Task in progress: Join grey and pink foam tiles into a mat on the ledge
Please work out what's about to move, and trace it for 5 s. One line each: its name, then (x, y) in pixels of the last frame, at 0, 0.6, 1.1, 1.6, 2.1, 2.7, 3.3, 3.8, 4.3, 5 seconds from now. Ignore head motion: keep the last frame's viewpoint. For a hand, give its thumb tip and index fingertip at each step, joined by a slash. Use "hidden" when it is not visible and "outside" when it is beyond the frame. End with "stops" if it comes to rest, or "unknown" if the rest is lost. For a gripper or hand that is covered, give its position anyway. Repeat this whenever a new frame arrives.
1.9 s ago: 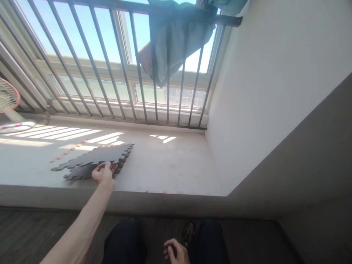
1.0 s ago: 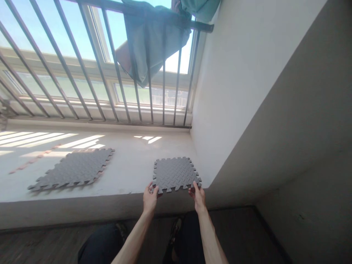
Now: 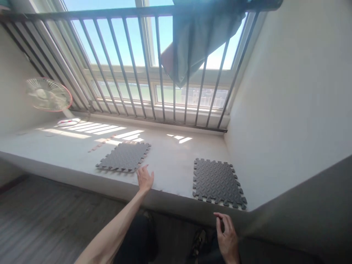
grey foam tile: (125, 156) (127, 153) (164, 177) (173, 171) (174, 171) stops
left hand: (153, 171)/(148, 165) (140, 161)/(140, 159) (150, 186)/(141, 182) (159, 178)/(152, 173) (158, 178)/(153, 172) (168, 185)/(160, 171) (169, 187)/(162, 173) (169, 188)/(164, 175) (169, 188)/(164, 175) (149, 172)/(146, 166)
right hand: (219, 218)/(216, 214) (214, 217)/(211, 214) (187, 201)/(188, 200) (193, 193)/(195, 191) (202, 199)/(200, 192) (196, 196)/(197, 190) (190, 199)/(192, 187) (188, 190)/(191, 179) (186, 173)/(191, 167) (191, 169)/(192, 163)

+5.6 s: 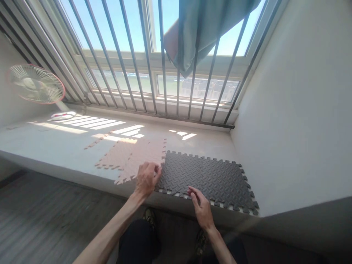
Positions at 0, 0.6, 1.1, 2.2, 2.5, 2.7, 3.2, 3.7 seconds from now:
pink foam tile: (144, 158) (200, 163) (220, 148) stops
left hand: (160, 170)/(159, 171) (184, 174)/(178, 168) (208, 155)/(201, 146) (210, 162)/(210, 156) (210, 164)/(210, 157) (211, 165)/(210, 156) stops
right hand: (194, 194)/(189, 188) (229, 178)/(222, 175) (226, 188)/(220, 186) (237, 164)/(236, 158) (236, 167)/(234, 161) (235, 167)/(234, 160) (217, 163)/(216, 157) (223, 161)/(227, 156)

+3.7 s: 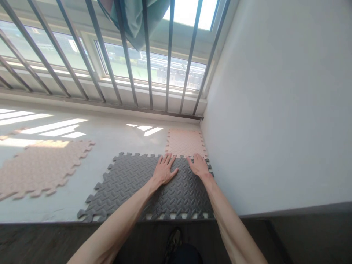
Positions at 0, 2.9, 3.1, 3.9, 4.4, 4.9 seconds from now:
pink foam tile: (42, 167) hidden (81, 141) (151, 138) (149, 140) (147, 140)
right hand: (189, 159)/(194, 153) (163, 238)/(159, 230) (151, 215)/(148, 207) (165, 151)/(170, 145) (167, 161)/(165, 154) (161, 163)/(160, 155)

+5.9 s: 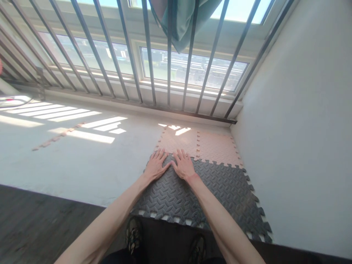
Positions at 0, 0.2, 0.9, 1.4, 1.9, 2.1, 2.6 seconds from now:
left hand: (170, 163)/(169, 153) (170, 163)/(170, 153) (169, 162)/(167, 151) (169, 161)/(166, 150) (168, 161)/(166, 150) (168, 161)/(164, 149) (163, 179)/(159, 165)

